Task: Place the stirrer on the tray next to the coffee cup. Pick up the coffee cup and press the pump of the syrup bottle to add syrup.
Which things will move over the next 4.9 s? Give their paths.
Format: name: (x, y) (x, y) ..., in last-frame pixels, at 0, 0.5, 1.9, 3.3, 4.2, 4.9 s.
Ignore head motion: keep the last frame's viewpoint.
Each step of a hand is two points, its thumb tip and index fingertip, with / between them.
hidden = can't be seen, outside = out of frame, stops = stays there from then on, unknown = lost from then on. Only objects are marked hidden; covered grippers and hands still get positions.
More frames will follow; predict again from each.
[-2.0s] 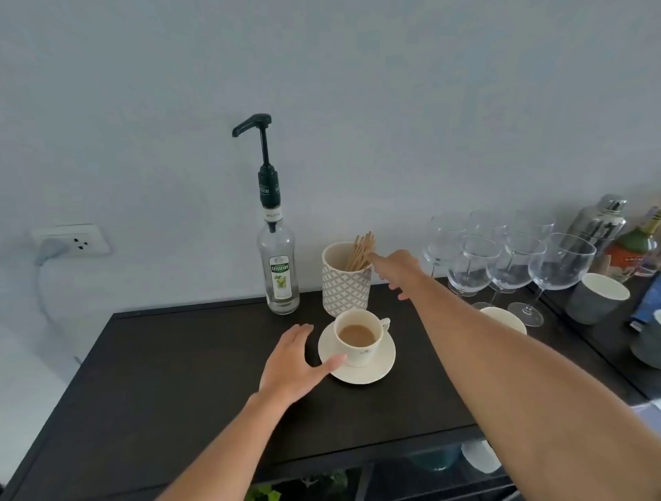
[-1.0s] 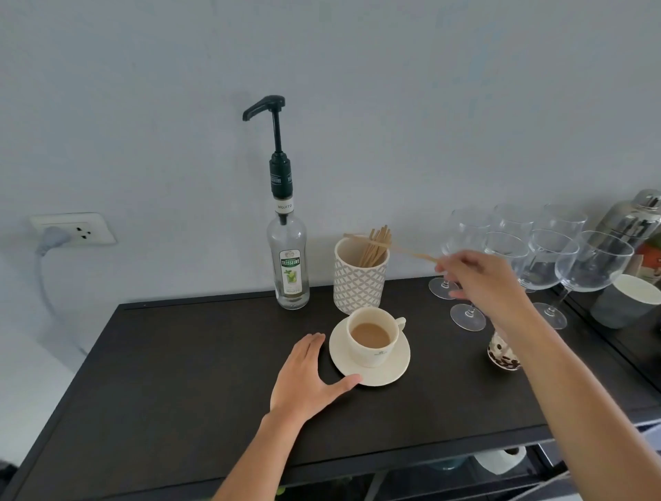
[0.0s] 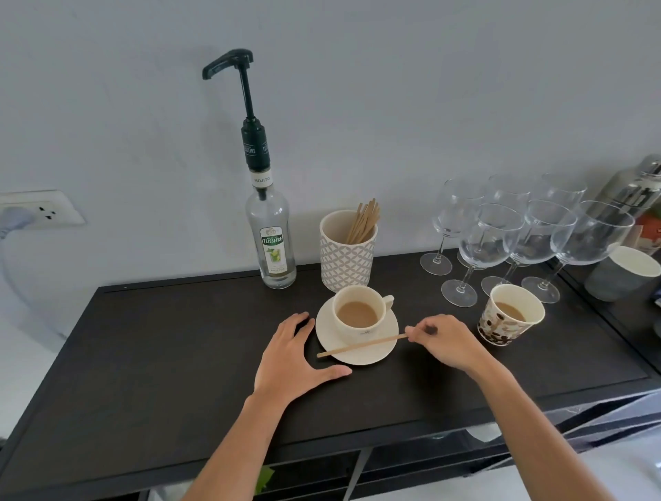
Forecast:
wooden stirrer: (362, 345) (364, 349) (315, 355) stops
white coffee cup: (358, 314) (358, 314) (347, 318) (278, 307) (225, 150) (225, 114)
white saucer: (357, 333) (357, 333) (352, 333) (269, 316) stops
left hand: (350, 367)/(312, 314) (349, 366)/(313, 313) (353, 367)/(309, 297) (297, 333)/(263, 280) (244, 155)/(207, 136) (245, 107)/(204, 100)
right hand: (406, 326)/(410, 343) (401, 339)/(406, 325) (365, 363)/(393, 278) (299, 357)/(324, 272) (227, 65)/(218, 44) (244, 76)/(212, 62)

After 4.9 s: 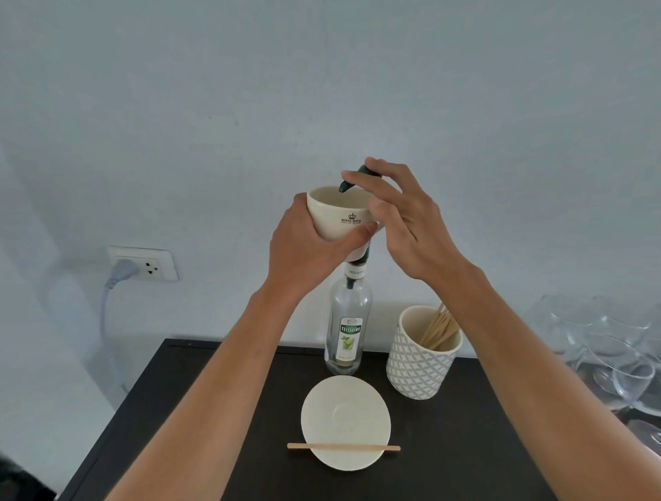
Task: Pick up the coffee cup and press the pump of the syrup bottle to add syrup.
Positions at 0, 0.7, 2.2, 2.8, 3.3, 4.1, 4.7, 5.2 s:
left hand: (377, 222)/(330, 203) (373, 229)/(328, 206) (375, 234)/(333, 203) (371, 237)/(330, 204) (370, 242)/(328, 207) (373, 239)/(329, 205) (367, 241)/(325, 206) (368, 244)/(326, 209)
right hand: (382, 195)/(350, 176) (384, 201)/(350, 177) (391, 192)/(359, 171) (397, 185)/(361, 168) (394, 191)/(360, 169) (396, 189)/(360, 168) (390, 199)/(359, 172) (388, 207)/(358, 174)

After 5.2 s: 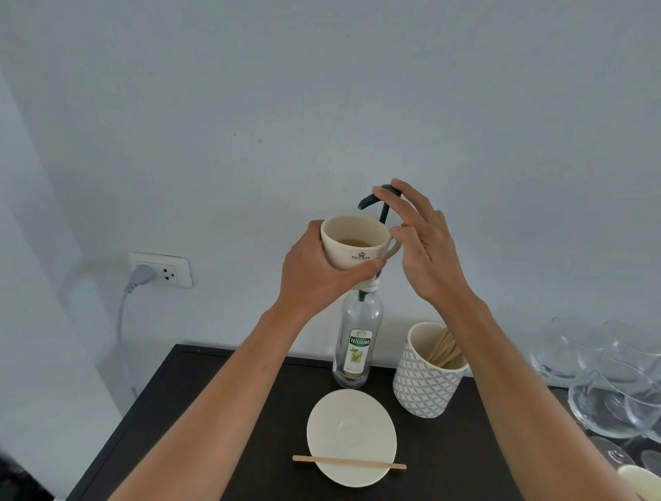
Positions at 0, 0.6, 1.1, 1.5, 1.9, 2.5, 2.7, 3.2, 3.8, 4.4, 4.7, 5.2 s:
white coffee cup: (355, 243) (355, 245) (352, 243) (355, 242) (360, 244) (357, 244) (358, 242) (358, 241) (354, 244) (355, 246) (349, 288) (355, 395)
left hand: (383, 260)/(342, 224) (384, 264)/(342, 227) (379, 260)/(338, 224) (383, 261)/(342, 224) (388, 261)/(346, 224) (384, 262)/(343, 224) (385, 259)/(343, 223) (385, 258)/(344, 223) (382, 261)/(341, 225) (384, 265)/(343, 227) (375, 310)/(336, 268) (381, 426)/(347, 371)
right hand: (402, 225)/(374, 192) (401, 221)/(374, 189) (399, 229)/(374, 188) (398, 223)/(372, 188) (406, 219)/(376, 188) (406, 217)/(376, 188) (407, 216)/(377, 190) (409, 211)/(376, 187) (407, 216)/(377, 188) (405, 218)/(381, 182) (409, 281)/(403, 244) (401, 396)/(393, 373)

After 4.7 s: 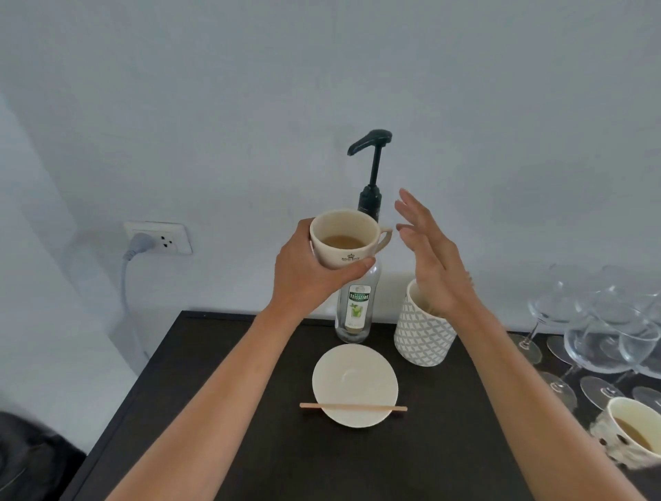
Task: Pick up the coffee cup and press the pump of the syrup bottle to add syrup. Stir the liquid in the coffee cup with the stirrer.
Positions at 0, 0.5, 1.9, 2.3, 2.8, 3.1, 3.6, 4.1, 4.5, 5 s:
wooden stirrer: (353, 407) (353, 407) (358, 368) (364, 341) (350, 350) (355, 352) (358, 336) (346, 345) (357, 333) (345, 338)
white coffee cup: (344, 239) (356, 345) (356, 366) stops
left hand: (371, 260)/(331, 220) (382, 371)/(348, 324) (350, 414)/(306, 340) (373, 400)/(331, 346) (366, 391)/(333, 351) (368, 388)/(332, 352) stops
right hand: (405, 228)/(398, 192) (400, 343)/(392, 324) (393, 356)/(397, 359) (380, 315)/(387, 315) (362, 325)/(370, 327) (360, 320)/(369, 321) (365, 309)/(372, 312) (356, 316)/(365, 318) (363, 311)/(371, 312) (357, 312)/(364, 315)

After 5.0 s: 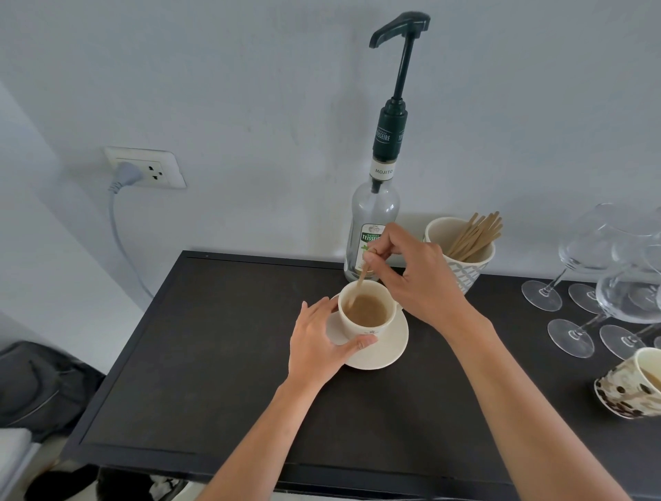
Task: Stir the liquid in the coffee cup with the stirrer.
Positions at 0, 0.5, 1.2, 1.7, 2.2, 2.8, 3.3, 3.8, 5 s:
wooden stirrer: (359, 282) (363, 292) (380, 285) (374, 278) (366, 276) (377, 281) (372, 277) (363, 277) (369, 296)

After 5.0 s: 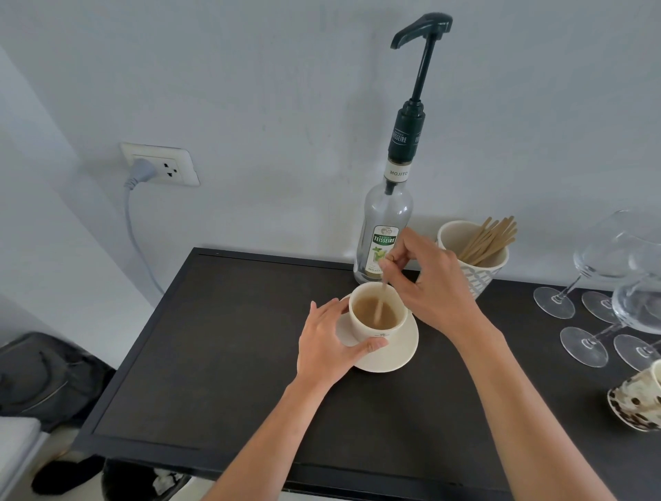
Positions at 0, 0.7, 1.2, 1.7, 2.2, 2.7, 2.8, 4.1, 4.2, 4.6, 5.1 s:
wooden stirrer: (381, 297) (392, 284) (385, 279) (383, 279) (378, 280) (371, 286) (394, 286) (389, 279) (394, 299) (382, 279) (376, 290)

